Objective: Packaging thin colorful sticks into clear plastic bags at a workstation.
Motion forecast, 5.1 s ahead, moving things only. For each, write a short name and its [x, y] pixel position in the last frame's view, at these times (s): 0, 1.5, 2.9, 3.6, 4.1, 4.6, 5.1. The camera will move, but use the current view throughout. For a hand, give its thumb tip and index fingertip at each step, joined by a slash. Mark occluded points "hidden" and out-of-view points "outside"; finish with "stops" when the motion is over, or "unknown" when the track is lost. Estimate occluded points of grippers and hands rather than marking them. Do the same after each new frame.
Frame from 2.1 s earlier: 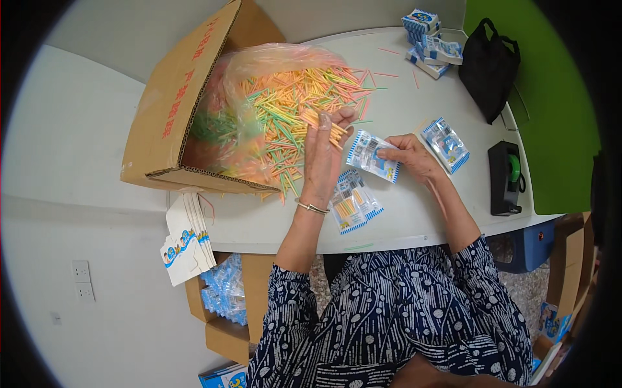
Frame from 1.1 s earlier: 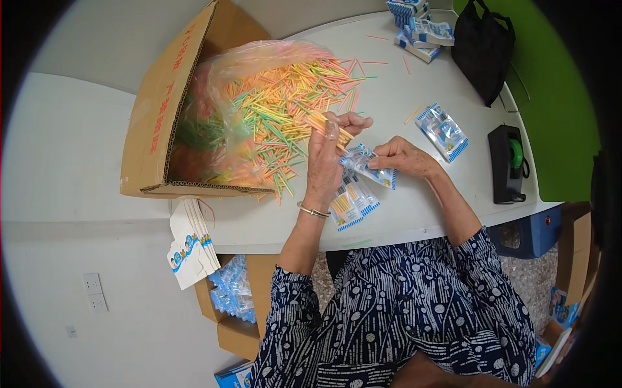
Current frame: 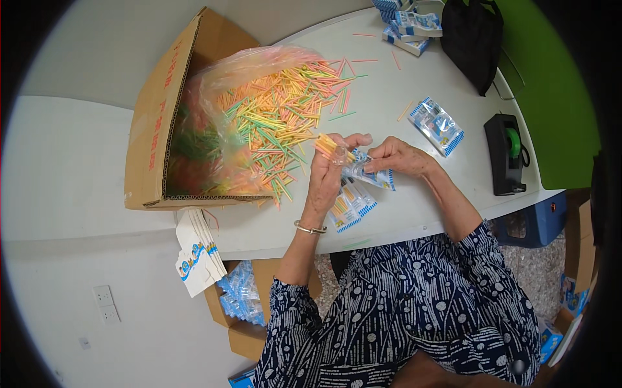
clear plastic bag with blue striped edges: [369, 169] [353, 175] [357, 166] [347, 173] [350, 195] stops
bunch of thin orange and yellow sticks: [333, 149] [356, 179] [359, 171] [352, 178] [350, 198] stops
clear plastic bag with blue striped edges: [436, 126] [436, 126] [436, 126] [436, 126] [436, 126] [437, 117] [402, 140]
left hand: [341, 146]/[348, 145] [350, 170]/[341, 143] [346, 167]/[347, 144] [340, 174]/[334, 152] [344, 187]/[332, 157] [387, 160]/[380, 131] [396, 131]/[387, 118]
right hand: [368, 170]/[367, 176] [352, 188]/[355, 188] [360, 172]/[356, 170] [389, 151]/[388, 142] [442, 120]/[447, 116] [449, 112]/[452, 108] [414, 131]/[413, 123]

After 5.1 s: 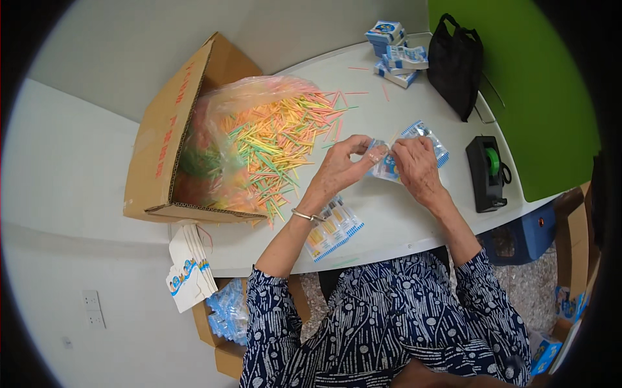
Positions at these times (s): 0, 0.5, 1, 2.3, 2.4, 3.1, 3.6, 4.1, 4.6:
clear plastic bag with blue striped edges: [385, 163] [363, 172] [355, 169] [357, 165] [360, 165] [307, 104] [277, 130] [314, 147] [326, 160]
bunch of thin yellow sticks: hidden hidden hidden [267, 112] [269, 111] [295, 146] [299, 156] [260, 132] [290, 134]
left hand: [381, 155]/[373, 145] [351, 159]/[350, 157] [317, 127]/[303, 129] [267, 124]/[264, 126] [271, 122]/[270, 123] [296, 138]/[302, 139] [302, 142]/[308, 144] [261, 122]/[277, 123] [292, 121]/[313, 127]
right hand: [398, 156]/[397, 148] [366, 167]/[367, 166] [362, 165]/[365, 175] [359, 163]/[361, 171] [362, 162]/[363, 171] [308, 103]/[302, 105] [285, 125]/[284, 131] [322, 139]/[323, 144] [332, 158]/[327, 161]

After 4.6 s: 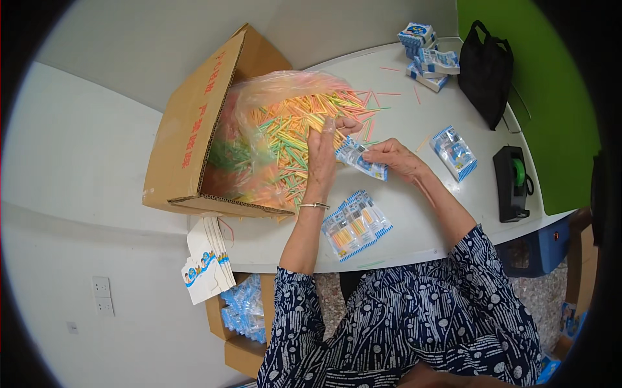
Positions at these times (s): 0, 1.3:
bunch of thin yellow sticks: [327, 130] [366, 167]
left hand: [329, 117]/[349, 125] [358, 154]/[351, 134]

